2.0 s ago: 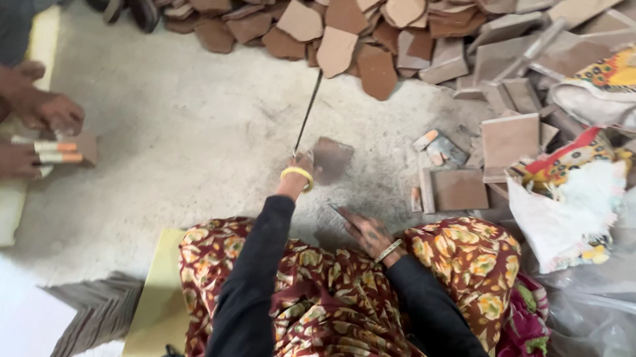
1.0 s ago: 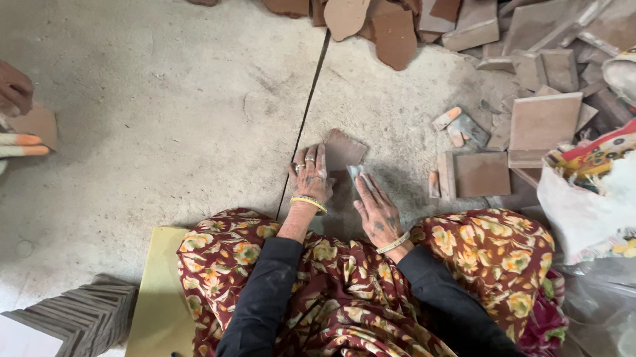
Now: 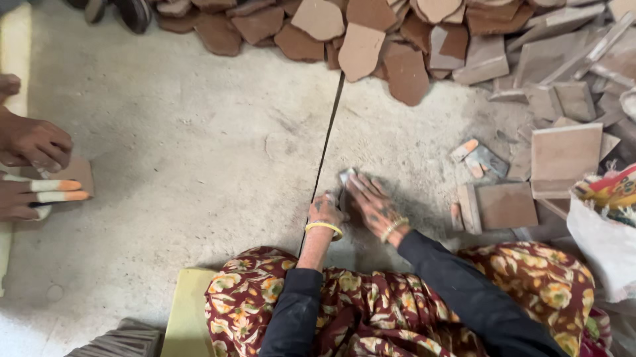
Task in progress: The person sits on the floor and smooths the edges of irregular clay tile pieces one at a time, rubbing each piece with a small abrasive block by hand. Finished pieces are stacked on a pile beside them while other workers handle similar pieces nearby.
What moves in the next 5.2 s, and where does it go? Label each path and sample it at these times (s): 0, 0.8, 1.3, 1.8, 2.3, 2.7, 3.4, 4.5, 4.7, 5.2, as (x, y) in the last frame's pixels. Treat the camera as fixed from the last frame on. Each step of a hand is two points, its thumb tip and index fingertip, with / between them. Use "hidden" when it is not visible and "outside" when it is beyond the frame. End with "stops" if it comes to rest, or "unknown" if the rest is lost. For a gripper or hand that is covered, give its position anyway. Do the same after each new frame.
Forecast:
grey-brown shield-shaped clay tile: (358, 198) (359, 194) (359, 195) (362, 196) (363, 199) (363, 199) (363, 199) (368, 187) (363, 187) (363, 188)
small blue-grey abrasive block: (349, 178) (346, 181) (374, 182) (378, 192) (356, 172) (346, 174) (361, 207) (348, 181) (359, 163) (361, 170)
left hand: (347, 215)/(330, 196) (340, 217)/(328, 194) (351, 219)/(331, 201) (355, 218)/(338, 204) (287, 166)/(291, 162) (243, 165)/(241, 163) (343, 213)/(336, 174) (335, 196)/(330, 168) stops
right hand: (360, 206)/(349, 183) (357, 210)/(354, 188) (373, 217)/(373, 195) (375, 211)/(377, 187) (363, 210)/(353, 187) (358, 213)/(346, 193) (374, 239)/(365, 216) (362, 202)/(352, 179) (359, 189)/(357, 166) (377, 194)/(363, 171)

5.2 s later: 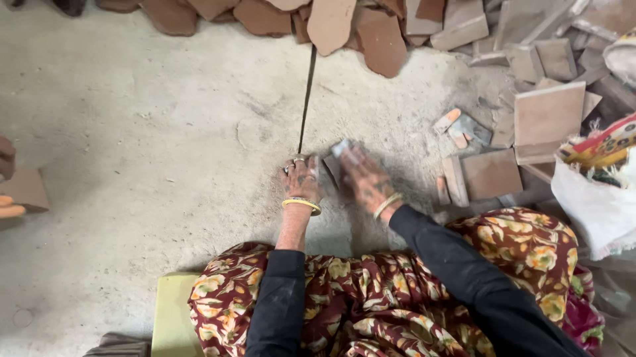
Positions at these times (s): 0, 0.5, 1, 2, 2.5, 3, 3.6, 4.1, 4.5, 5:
grey-brown shield-shaped clay tile: (346, 168) (347, 167) (350, 165) (348, 162) (350, 174) (357, 186) (347, 173) (345, 177) (351, 177) (356, 183)
small blue-grey abrasive block: (342, 150) (353, 155) (335, 155) (359, 178) (356, 156) (361, 176) (328, 171) (344, 151) (359, 145) (344, 189)
left hand: (319, 183)/(310, 153) (318, 180)/(311, 155) (316, 161)/(312, 143) (325, 179)/(320, 171) (326, 192)/(319, 182) (341, 209)/(355, 154) (323, 195)/(306, 166) (326, 195)/(308, 178) (334, 200)/(320, 183) (317, 187)/(308, 195)
right hand: (360, 172)/(344, 150) (362, 180)/(353, 159) (347, 189)/(336, 164) (363, 206)/(357, 181) (370, 193)/(360, 162) (363, 204)/(360, 183) (341, 190)/(332, 168) (360, 183)/(348, 171) (366, 188)/(365, 165) (352, 203)/(340, 183)

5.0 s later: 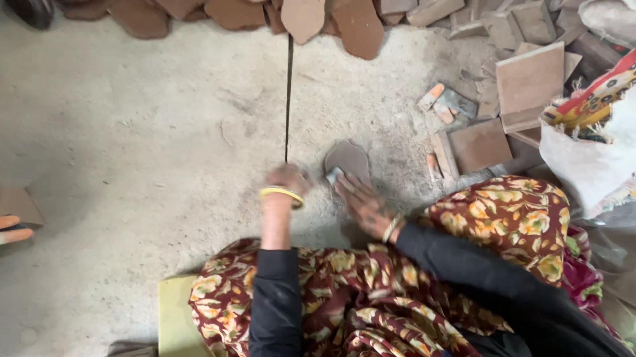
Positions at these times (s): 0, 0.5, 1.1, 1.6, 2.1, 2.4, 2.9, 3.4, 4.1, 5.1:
grey-brown shield-shaped clay tile: (348, 167) (348, 167) (345, 172) (331, 153) (333, 153) (333, 153) (333, 153) (333, 153) (333, 153) (343, 169)
small blue-grey abrasive block: (336, 178) (339, 134) (341, 193) (369, 174) (325, 160) (319, 164) (337, 129) (331, 156) stops
left hand: (309, 178)/(301, 187) (248, 153)/(247, 148) (317, 189)/(343, 146) (334, 178)/(300, 140) (254, 166)/(248, 160) (256, 159)/(254, 155) (273, 134)/(270, 133) (223, 145)/(252, 133) (360, 232)/(353, 222) (332, 188)/(312, 164)
right hand: (345, 191)/(331, 172) (348, 173)/(338, 153) (353, 225)/(345, 203) (380, 188)/(377, 170) (351, 175)/(328, 161) (345, 173)/(322, 158) (350, 150)/(343, 133) (340, 177)/(329, 157) (345, 170)/(340, 155) (361, 182)/(333, 154)

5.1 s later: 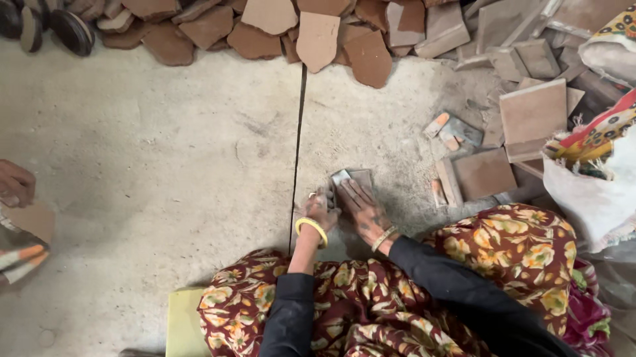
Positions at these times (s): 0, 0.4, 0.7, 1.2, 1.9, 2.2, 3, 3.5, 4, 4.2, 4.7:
small blue-grey abrasive block: (342, 179) (335, 182) (355, 180) (364, 167) (334, 197) (333, 195) (360, 155) (341, 205) (344, 157) (343, 189) (343, 167)
left hand: (340, 207)/(322, 183) (334, 212)/(324, 201) (340, 213)/(328, 202) (340, 198)/(328, 186) (262, 175)/(258, 172) (258, 174)/(253, 172) (174, 201)/(169, 201) (187, 194)/(187, 193) (256, 170)/(258, 173) (308, 168)/(307, 159) (320, 183)/(315, 169)
right hand: (369, 203)/(342, 175) (356, 209)/(341, 185) (362, 203)/(359, 185) (365, 191)/(363, 166) (352, 212)/(329, 197) (339, 213)/(329, 195) (349, 206)/(356, 175) (352, 236)/(342, 204) (345, 211)/(349, 179) (344, 228)/(346, 192) (334, 209)/(341, 175)

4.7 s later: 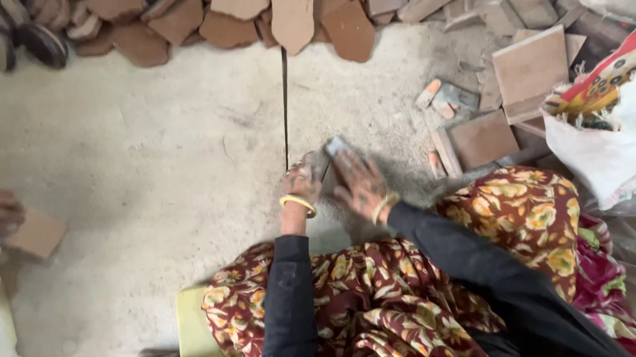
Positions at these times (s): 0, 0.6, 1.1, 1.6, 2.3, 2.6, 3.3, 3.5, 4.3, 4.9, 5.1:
grey-brown shield-shaped clay tile: (338, 171) (348, 218) (342, 202) (335, 193) (330, 186) (331, 177) (323, 202) (322, 186) (343, 174) stops
small blue-grey abrasive block: (337, 148) (344, 175) (346, 170) (352, 158) (334, 176) (353, 161) (315, 192) (341, 174) (371, 159) (331, 177) (339, 151)
left hand: (317, 167)/(311, 153) (310, 211)/(300, 208) (337, 211)/(317, 208) (331, 189)/(324, 188) (334, 194)/(331, 187) (337, 188)/(333, 173) (340, 201)/(341, 184) (335, 193)/(336, 183) (348, 181)/(345, 174) (359, 175)/(354, 155) (356, 180)/(355, 166)
right hand: (332, 191)/(336, 156) (371, 201)/(352, 172) (351, 178)/(351, 154) (368, 171)/(365, 155) (361, 186)/(339, 171) (379, 174)/(360, 154) (353, 202)/(327, 187) (367, 183)/(343, 169) (381, 176)/(363, 156) (362, 184)/(341, 173) (369, 171)/(347, 153)

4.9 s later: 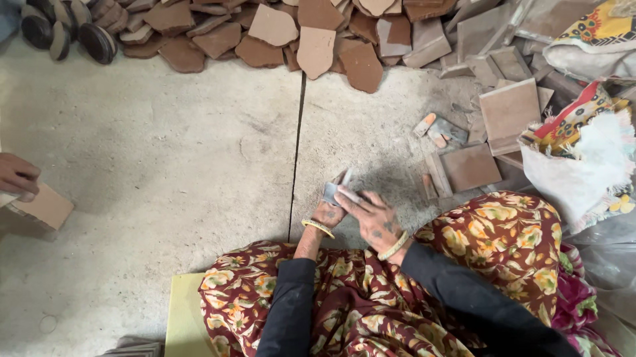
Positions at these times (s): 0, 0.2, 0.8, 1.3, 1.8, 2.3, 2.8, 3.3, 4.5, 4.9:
grey-brown shield-shaped clay tile: (341, 186) (341, 192) (340, 194) (349, 191) (352, 201) (346, 200) (345, 198) (352, 194) (346, 192) (345, 203)
small blue-grey abrasive block: (332, 193) (342, 172) (337, 175) (373, 163) (323, 203) (320, 205) (336, 186) (356, 173) (338, 177) (337, 194)
left hand: (357, 197)/(354, 178) (354, 205)/(353, 192) (347, 198)/(350, 179) (349, 211)/(345, 194) (349, 219)/(350, 206) (346, 217)/(349, 198) (351, 212)/(353, 198) (353, 207)/(352, 197) (352, 205)/(351, 189) (349, 209)/(349, 201)
right hand: (359, 204)/(342, 190) (367, 194)/(348, 174) (370, 189)/(345, 172) (395, 185)/(378, 159) (349, 212)/(328, 202) (355, 209)/(329, 201) (369, 195)/(344, 184) (381, 190)/(355, 172) (356, 189)/(348, 171) (364, 207)/(345, 185)

